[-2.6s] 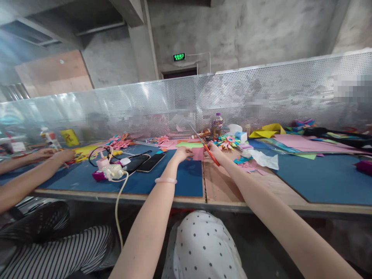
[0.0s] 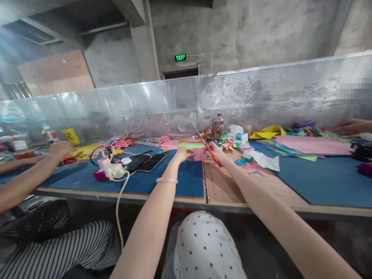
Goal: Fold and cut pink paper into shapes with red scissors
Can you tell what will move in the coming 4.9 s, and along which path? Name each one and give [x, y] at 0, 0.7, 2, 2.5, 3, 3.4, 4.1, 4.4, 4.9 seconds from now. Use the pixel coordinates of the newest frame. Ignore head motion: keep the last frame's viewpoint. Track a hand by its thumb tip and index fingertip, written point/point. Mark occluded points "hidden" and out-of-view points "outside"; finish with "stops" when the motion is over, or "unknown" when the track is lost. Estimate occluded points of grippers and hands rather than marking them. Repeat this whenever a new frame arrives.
pink paper piece: [199, 154] [198, 154] [198, 154] [198, 154] [199, 154] [199, 154] [199, 154] [199, 154] [190, 140]
left hand: [196, 155]/[194, 154] [197, 155]/[195, 154] [196, 154]/[197, 153] [195, 155]/[197, 153] [196, 155]/[195, 154] [195, 155]/[195, 155] [196, 155]/[195, 154] [196, 154]/[195, 154] [189, 144]/[187, 144]

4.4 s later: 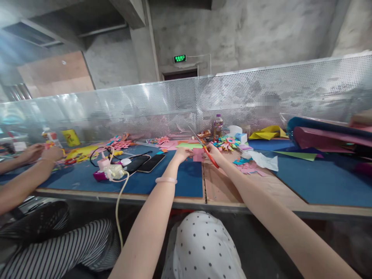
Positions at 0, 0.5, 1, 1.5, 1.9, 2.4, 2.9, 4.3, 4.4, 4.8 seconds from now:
pink paper piece: [198, 155] [189, 141] [186, 137] stops
left hand: [195, 155]/[194, 155] [188, 144]/[187, 145] [185, 141]/[184, 141] stops
right hand: [201, 154]/[205, 151] [205, 148]/[211, 151] [208, 154]/[210, 154] stops

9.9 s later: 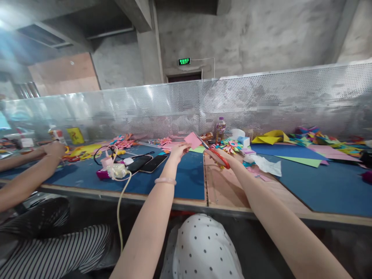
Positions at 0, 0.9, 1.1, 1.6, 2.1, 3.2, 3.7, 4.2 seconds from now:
red-handled scissors: [212, 150] [212, 150] [212, 150] [214, 143] [206, 148] [222, 141] [216, 144] [215, 146]
pink paper piece: [192, 140] [193, 142] [193, 142] [200, 150] [206, 160] [206, 148] [203, 148] [191, 142]
left hand: [192, 146]/[190, 145] [191, 146]/[190, 145] [192, 146]/[190, 146] [198, 153]/[196, 152] [202, 159]/[201, 156] [207, 145]/[212, 153] unknown

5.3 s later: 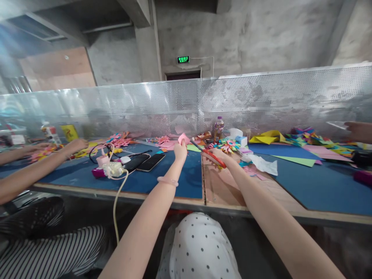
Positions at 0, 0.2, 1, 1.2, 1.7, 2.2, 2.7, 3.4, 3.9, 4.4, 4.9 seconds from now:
right hand: [203, 159]/[205, 159] [203, 158]/[205, 159] [203, 157]/[206, 159] [203, 156]/[207, 159] [201, 153]/[208, 160] [201, 154]/[209, 160] [202, 154]/[208, 159] [201, 155]/[206, 161] [200, 152]/[207, 159] stops

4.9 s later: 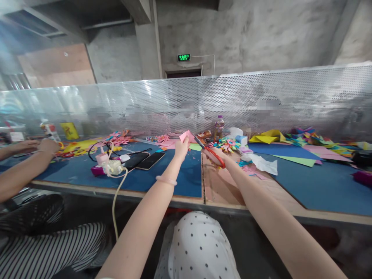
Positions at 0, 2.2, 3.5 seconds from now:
red-handled scissors: [207, 149] [203, 169] [203, 169]
pink paper piece: [187, 137] [175, 135] [170, 150]
left hand: [188, 136]/[189, 143] [176, 135]/[176, 140] [171, 150]/[171, 148]
right hand: [201, 150]/[208, 158] [206, 151]/[202, 152] [210, 151]/[209, 151]

